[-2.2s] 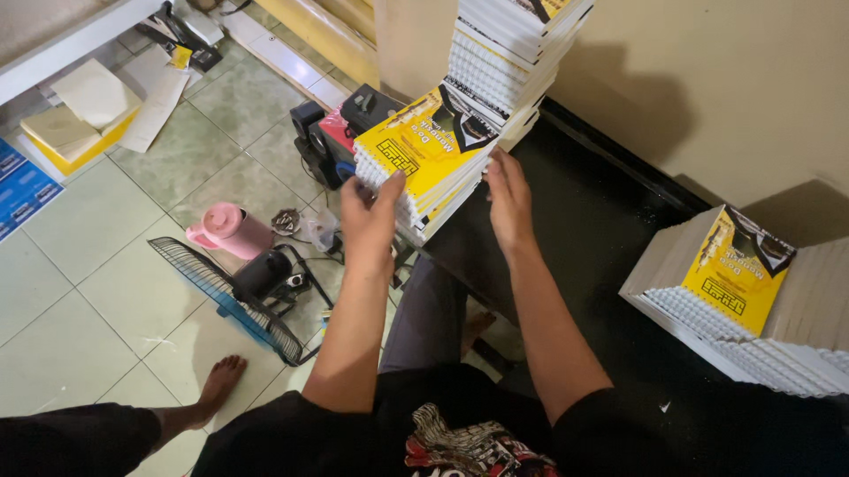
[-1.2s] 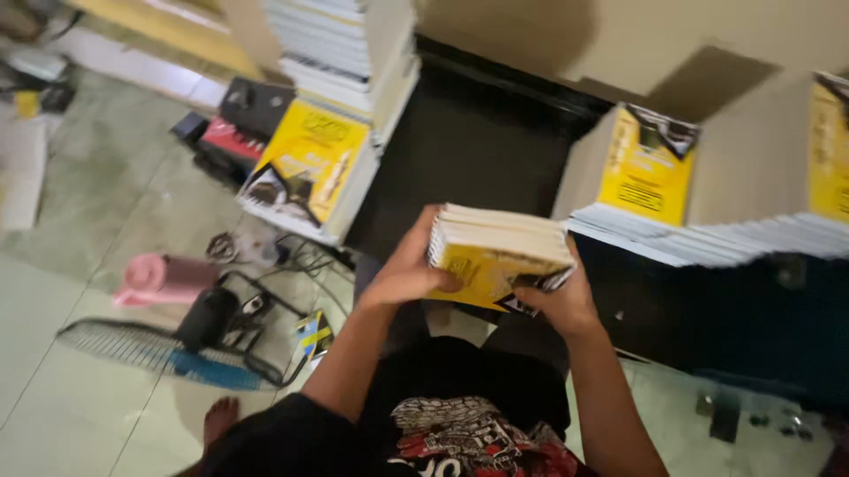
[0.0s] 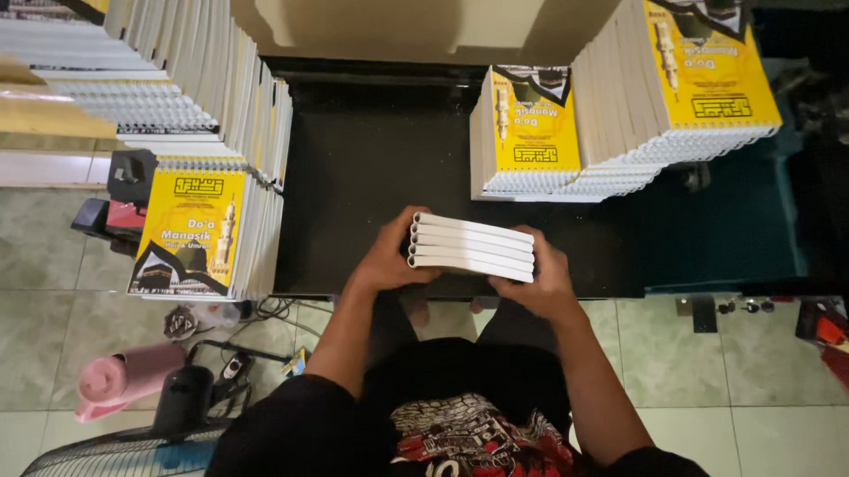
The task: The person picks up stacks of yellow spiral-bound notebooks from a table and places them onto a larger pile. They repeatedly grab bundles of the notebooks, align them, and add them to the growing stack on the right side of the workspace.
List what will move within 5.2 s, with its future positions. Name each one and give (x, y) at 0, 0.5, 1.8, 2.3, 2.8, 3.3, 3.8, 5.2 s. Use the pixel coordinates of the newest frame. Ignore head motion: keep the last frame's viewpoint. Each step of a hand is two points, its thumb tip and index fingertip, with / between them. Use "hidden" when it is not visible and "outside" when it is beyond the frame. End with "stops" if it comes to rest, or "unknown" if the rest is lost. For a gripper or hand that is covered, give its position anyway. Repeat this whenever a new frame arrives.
bundle of yellow spiral notebooks: (472, 248) (480, 241) (547, 114) (549, 109) (548, 108) (544, 110) (552, 105) (567, 99)
left hand: (437, 277)/(433, 224) (493, 223)/(480, 196) (541, 122)/(488, 89) (546, 94)/(497, 82) (549, 214)/(486, 100) (547, 191)/(489, 108) (552, 199)/(484, 109) (161, 270)/(175, 295)
right hand: (496, 288)/(516, 240) (521, 308)/(530, 265) (541, 207)/(543, 203) (544, 188)/(537, 208) (608, 218)/(652, 218) (600, 234)/(630, 230) (586, 245)/(593, 253) (247, 216)/(260, 177)

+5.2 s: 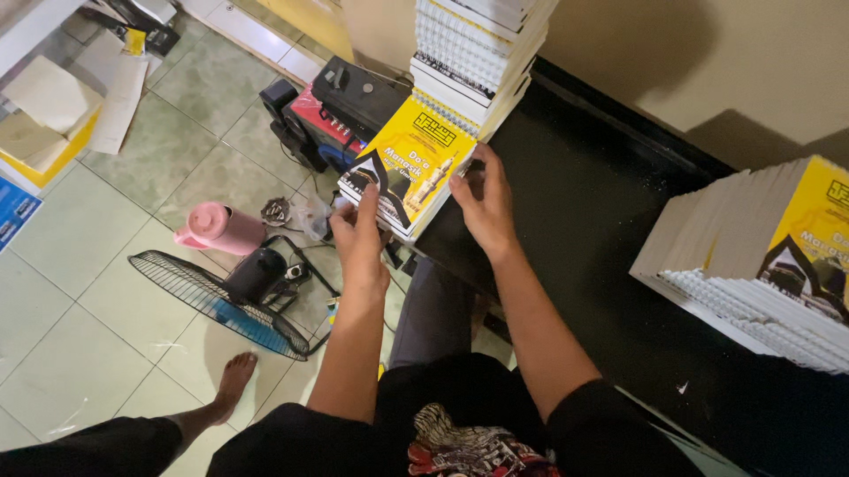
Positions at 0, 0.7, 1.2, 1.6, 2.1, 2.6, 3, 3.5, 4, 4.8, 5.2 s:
bundle of yellow spiral notebooks: (407, 164) (393, 176) (385, 187) (381, 202) (399, 206) (586, 294) (611, 305) (624, 307) (640, 334) outside outside
left hand: (381, 188)/(356, 207) (390, 205)/(363, 209) (368, 214)/(346, 215) (365, 232)/(355, 225) (395, 233)/(353, 209) (534, 315)/(540, 253) (558, 312)/(573, 260) (565, 316)/(588, 265) (586, 355)/(601, 299) outside outside
right hand: (454, 180)/(477, 153) (452, 195)/(456, 175) (487, 199)/(487, 179) (457, 227)/(469, 170) (488, 206)/(488, 181) (578, 343)/(633, 282) (591, 343)/(654, 308) (603, 348)/(662, 317) (625, 380)/(681, 337) (840, 356)/(831, 341) (834, 336)/(812, 332)

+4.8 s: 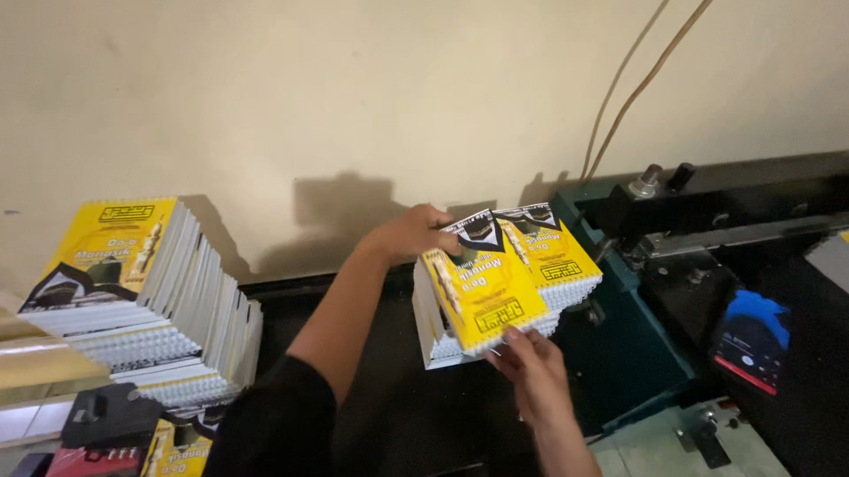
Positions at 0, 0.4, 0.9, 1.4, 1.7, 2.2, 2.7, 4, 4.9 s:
bundle of yellow spiral notebooks: (484, 282) (477, 263) stops
bundle of yellow spiral notebooks: (183, 448) (183, 448) (183, 448) (183, 448) (183, 448) (183, 448) (183, 448) outside (367, 414)
left hand: (459, 258)/(462, 258) (460, 242)/(454, 243) (472, 247)/(460, 235) (471, 245)/(453, 246) (479, 245)/(459, 252) (407, 222)/(406, 228) outside outside (350, 461)/(323, 394)
right hand: (509, 336)/(508, 328) (502, 326)/(501, 329) (494, 327)/(504, 329) (492, 333)/(492, 345) (493, 332)/(491, 353) (494, 376)/(489, 407) (301, 455)/(305, 441) outside/(280, 414) (403, 450)/(407, 381)

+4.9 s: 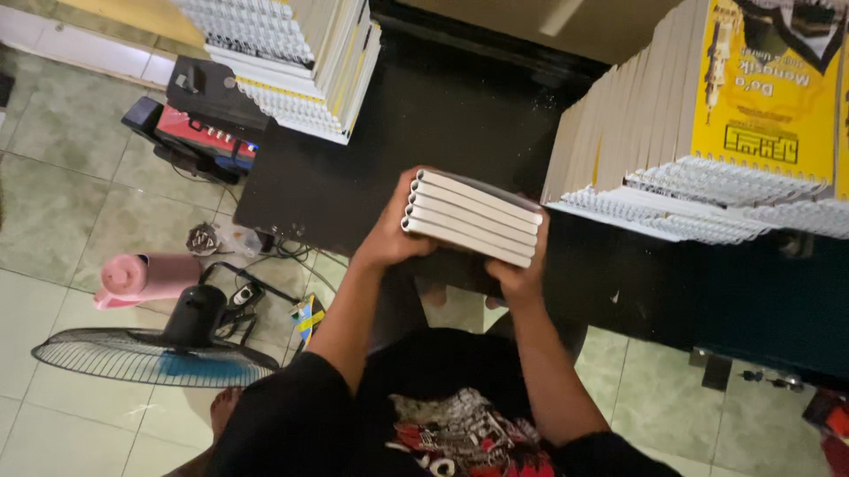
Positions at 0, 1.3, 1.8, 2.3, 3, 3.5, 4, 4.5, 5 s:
bundle of yellow spiral notebooks: (474, 219) (464, 176) (523, 134) (533, 129) (529, 134) (530, 137) (536, 132) (490, 151) (490, 151)
left hand: (436, 251)/(431, 174) (453, 214)/(425, 216) (531, 167)/(488, 176) (545, 159)/(493, 177) (525, 177)/(458, 185) (449, 93)/(482, 94) (487, 97)/(519, 88) (260, 124)/(231, 105) outside
right hand: (492, 268)/(529, 205) (514, 278)/(525, 255) (511, 288)/(524, 284) (510, 287)/(520, 284) (509, 285)/(520, 282) (510, 267)/(523, 250) (513, 264)/(523, 255) outside outside

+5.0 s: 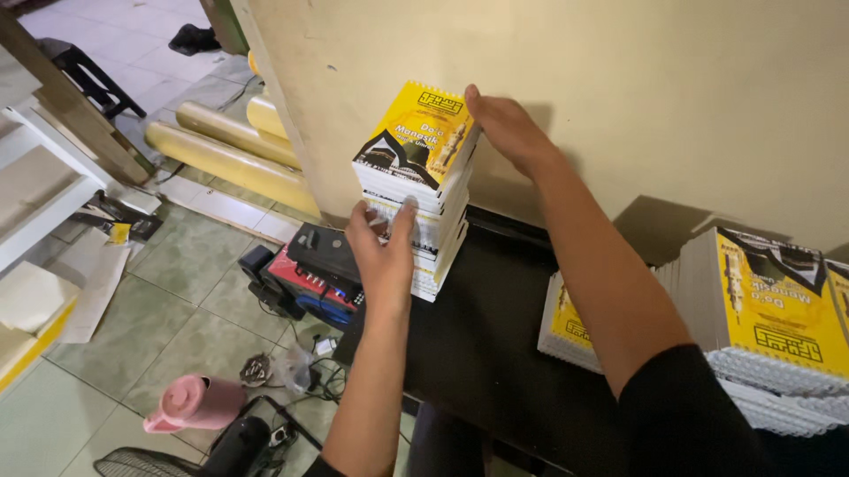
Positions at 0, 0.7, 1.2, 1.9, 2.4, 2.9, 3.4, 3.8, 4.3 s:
bundle of yellow spiral notebooks: (419, 138) (402, 159) (402, 173) (388, 199) (452, 375) (534, 414) (538, 414) (539, 400) (558, 417)
left hand: (405, 211)/(372, 209) (377, 181)/(367, 205) (372, 195)/(358, 207) (367, 236)/(356, 225) (430, 404)/(416, 370) (495, 436)/(495, 369) (503, 429)/(500, 364) (501, 427)/(500, 363) (508, 472)/(492, 398)
right hand: (469, 92)/(456, 129) (479, 104)/(456, 136) (488, 101)/(462, 149) (518, 139)/(489, 151) (488, 427)/(499, 359) (542, 458)/(592, 396) (536, 446)/(585, 398) (544, 441)/(583, 394) (578, 436)/(582, 358)

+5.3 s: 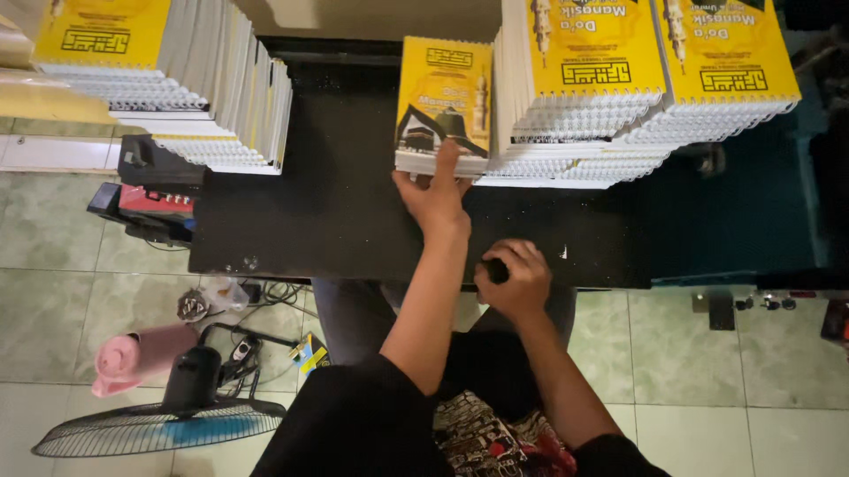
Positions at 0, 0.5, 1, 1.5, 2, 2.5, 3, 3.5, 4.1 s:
bundle of yellow spiral notebooks: (444, 103) (451, 99) (449, 95) (444, 92) (415, 82) stops
bundle of yellow spiral notebooks: (113, 37) (113, 37) (113, 37) (113, 37) (113, 37) (113, 37) (103, 25) (172, 139) (308, 224)
left hand: (450, 149)/(409, 157) (463, 143)/(424, 157) (461, 140)/(399, 170) (456, 139)/(400, 161) (289, 222)/(297, 219) (166, 162)/(163, 151) (99, 101)/(136, 112) (176, 200)/(159, 195) (287, 268)/(258, 206)
right hand: (482, 267)/(488, 265) (482, 269)/(486, 267) (483, 269)/(486, 268) (484, 271)/(486, 268) (414, 254)/(414, 253) outside outside (277, 132)/(267, 101) (372, 246)/(363, 183)

